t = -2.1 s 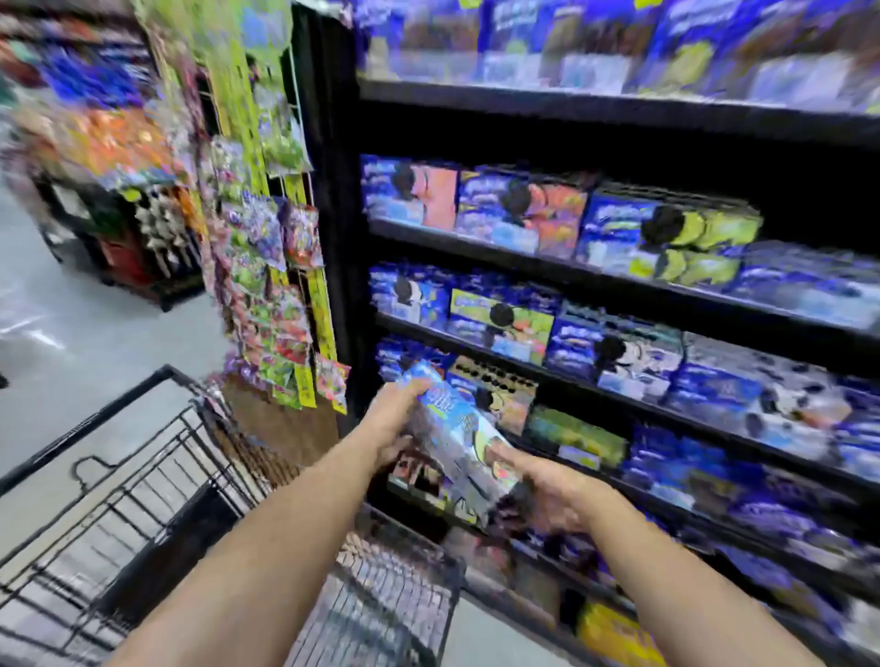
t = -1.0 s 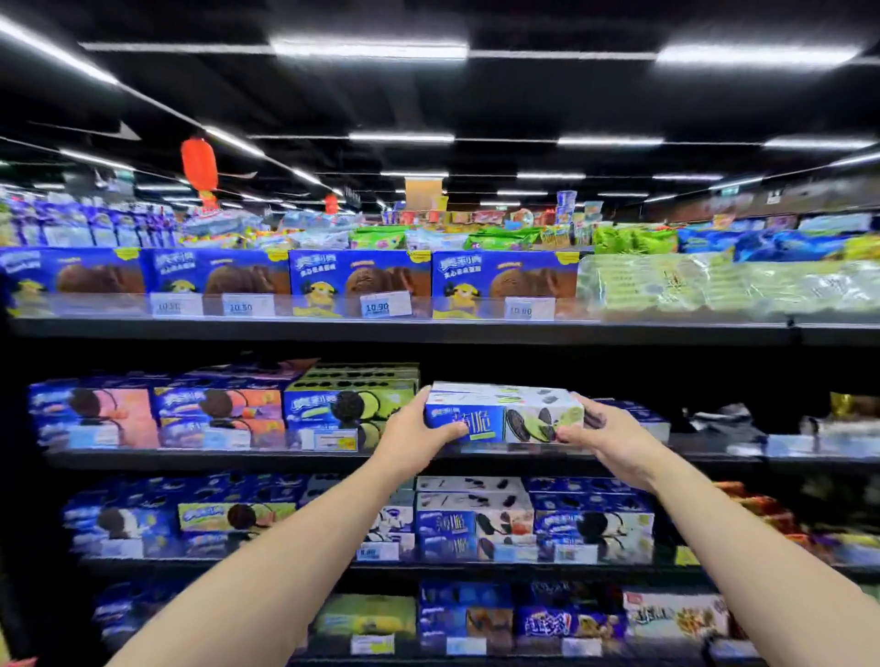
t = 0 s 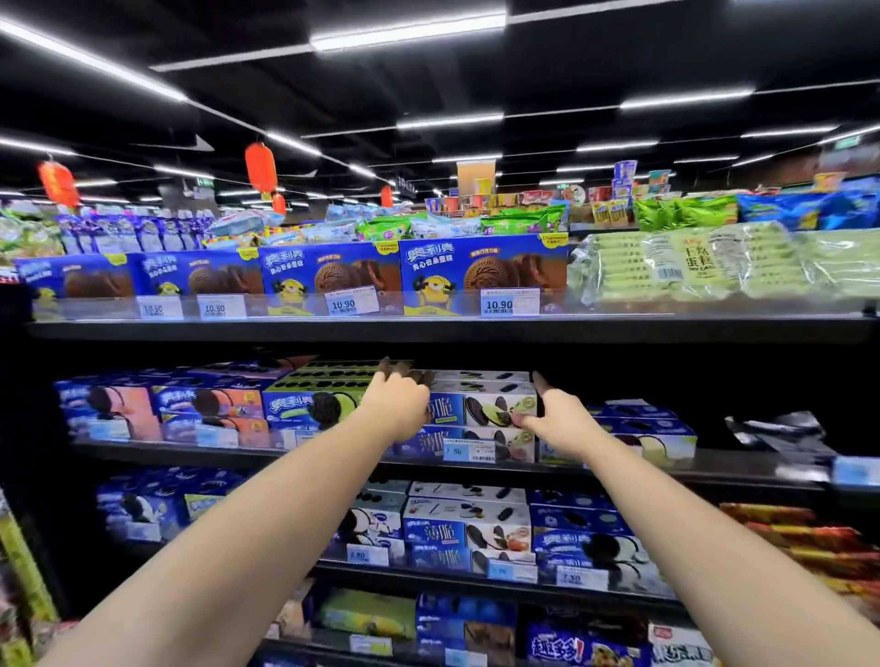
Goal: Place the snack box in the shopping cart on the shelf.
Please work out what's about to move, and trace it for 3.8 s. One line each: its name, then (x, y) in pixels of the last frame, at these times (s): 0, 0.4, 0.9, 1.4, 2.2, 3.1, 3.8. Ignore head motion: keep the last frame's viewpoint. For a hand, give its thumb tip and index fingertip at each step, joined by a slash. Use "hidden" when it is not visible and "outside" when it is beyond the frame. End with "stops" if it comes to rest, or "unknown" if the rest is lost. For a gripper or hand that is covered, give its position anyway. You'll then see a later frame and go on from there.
left hand: (430, 413)/(417, 392) (401, 457)/(407, 423) (181, 647)/(194, 623) outside outside outside outside
right hand: (515, 416)/(537, 376) (502, 446)/(512, 415) (267, 641)/(282, 593) outside outside outside outside

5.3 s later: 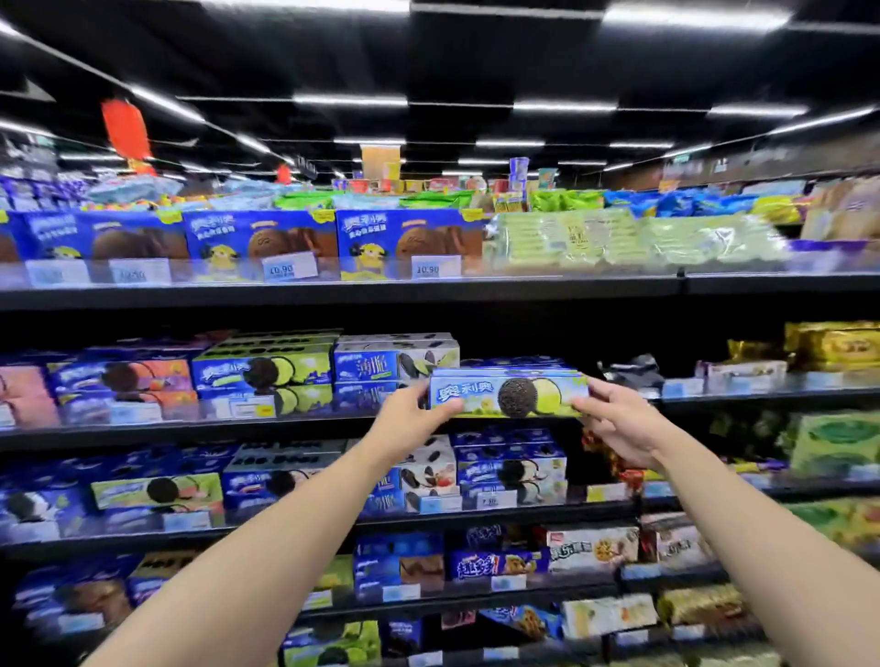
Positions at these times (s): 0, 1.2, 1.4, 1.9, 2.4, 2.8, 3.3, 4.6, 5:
blue and lime-green Oreo box: (509, 395) (523, 361) (526, 362) (519, 358) stops
left hand: (462, 400)/(454, 391) (500, 357)/(491, 330) (501, 356)/(490, 332) (476, 368)/(468, 345) (364, 406)/(347, 371) (293, 408)/(277, 371) (220, 402)/(201, 370) (129, 385)/(122, 354) (134, 385)/(124, 354)
right hand: (570, 407)/(561, 384) (556, 357)/(557, 332) (558, 357)/(561, 332) (561, 356)/(562, 326) (433, 371)/(425, 348) (330, 375)/(329, 350) (248, 361)/(248, 343) (181, 339)/(167, 328) (148, 333)/(158, 343)

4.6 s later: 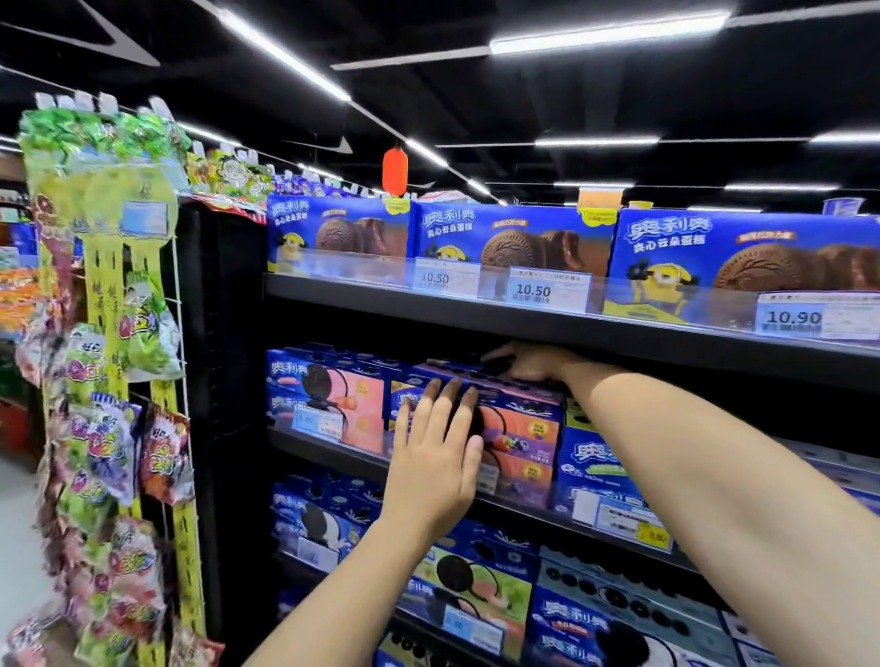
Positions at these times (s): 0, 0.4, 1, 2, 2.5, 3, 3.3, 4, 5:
left hand: (471, 435)/(466, 389) (474, 435)/(465, 389) (405, 439)/(376, 396) (372, 560)/(356, 512) (391, 591)/(368, 550) (532, 648)/(520, 588) outside/(640, 622) outside outside
right hand: (502, 377)/(483, 359) (485, 366)/(483, 378) (483, 443)/(456, 390) (443, 626)/(421, 565) outside/(465, 615) outside/(613, 621) outside/(730, 634) outside outside

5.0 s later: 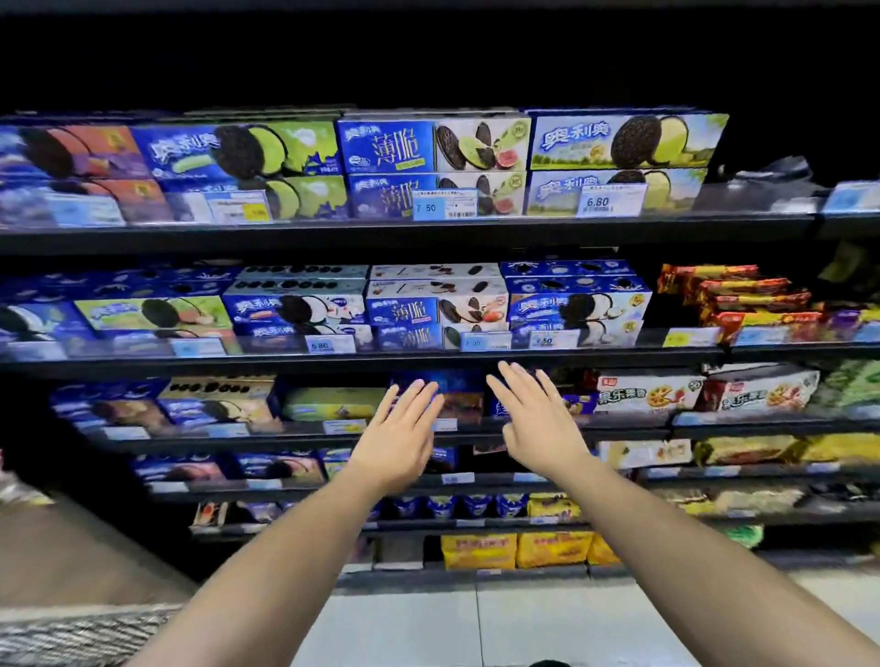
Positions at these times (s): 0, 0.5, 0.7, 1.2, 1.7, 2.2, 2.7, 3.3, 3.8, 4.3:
left hand: (430, 431)/(434, 395) (375, 464)/(375, 438) (392, 443)/(394, 428) (374, 449)/(377, 425) (231, 460)/(217, 431) (253, 449)/(244, 415) (228, 469)/(232, 457) (353, 388)/(353, 373) (781, 157)/(734, 167) outside
right hand: (507, 420)/(493, 374) (456, 458)/(459, 419) (462, 449)/(460, 419) (426, 448)/(419, 425) (281, 461)/(263, 432) (291, 453)/(267, 427) (284, 459)/(270, 437) (409, 380)/(414, 361) (858, 160)/(823, 139) outside

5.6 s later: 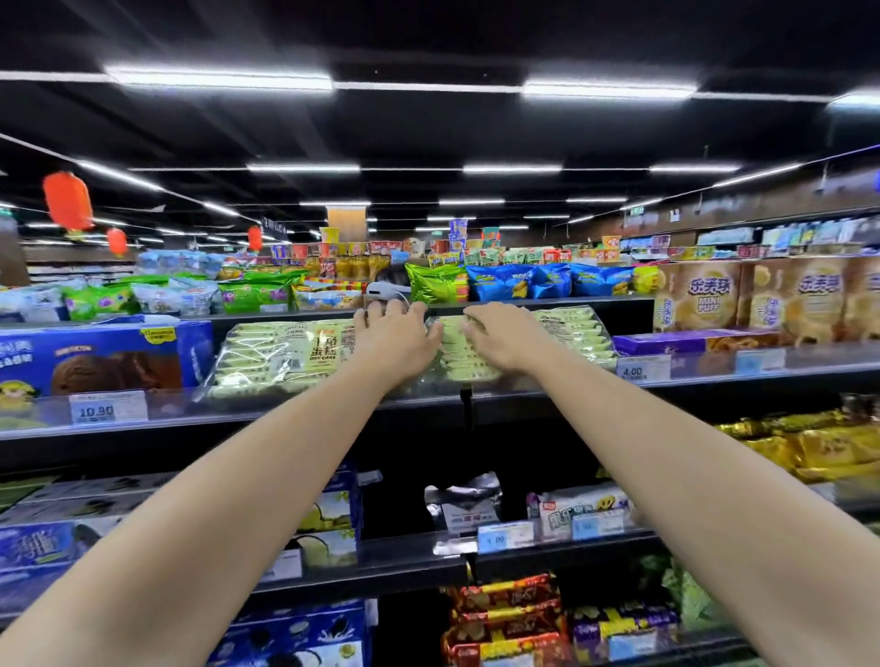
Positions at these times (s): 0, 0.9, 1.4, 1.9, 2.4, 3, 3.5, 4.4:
left hand: (438, 322)/(418, 312) (718, 483)/(697, 461) (686, 432)/(642, 421) (700, 448)/(661, 422) (803, 508)/(754, 479) outside/(865, 478) outside outside
right hand: (462, 322)/(467, 309) (815, 499)/(784, 465) (847, 486)/(820, 457) (835, 467)/(814, 445) outside/(859, 482) outside outside outside

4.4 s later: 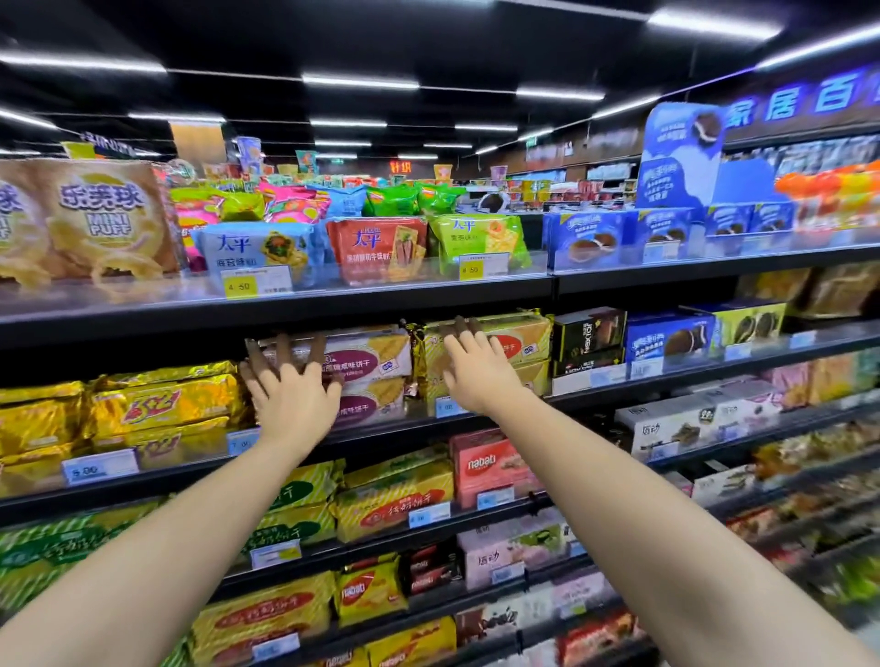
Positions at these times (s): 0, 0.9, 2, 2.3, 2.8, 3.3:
left hand: (336, 384)/(312, 380) (246, 565)/(237, 535) outside/(181, 641) outside outside outside/(168, 646)
right hand: (447, 370)/(450, 341) (343, 527)/(350, 503) (314, 607)/(312, 564) outside/(290, 638) (298, 656)/(313, 610) (299, 633)/(317, 618)

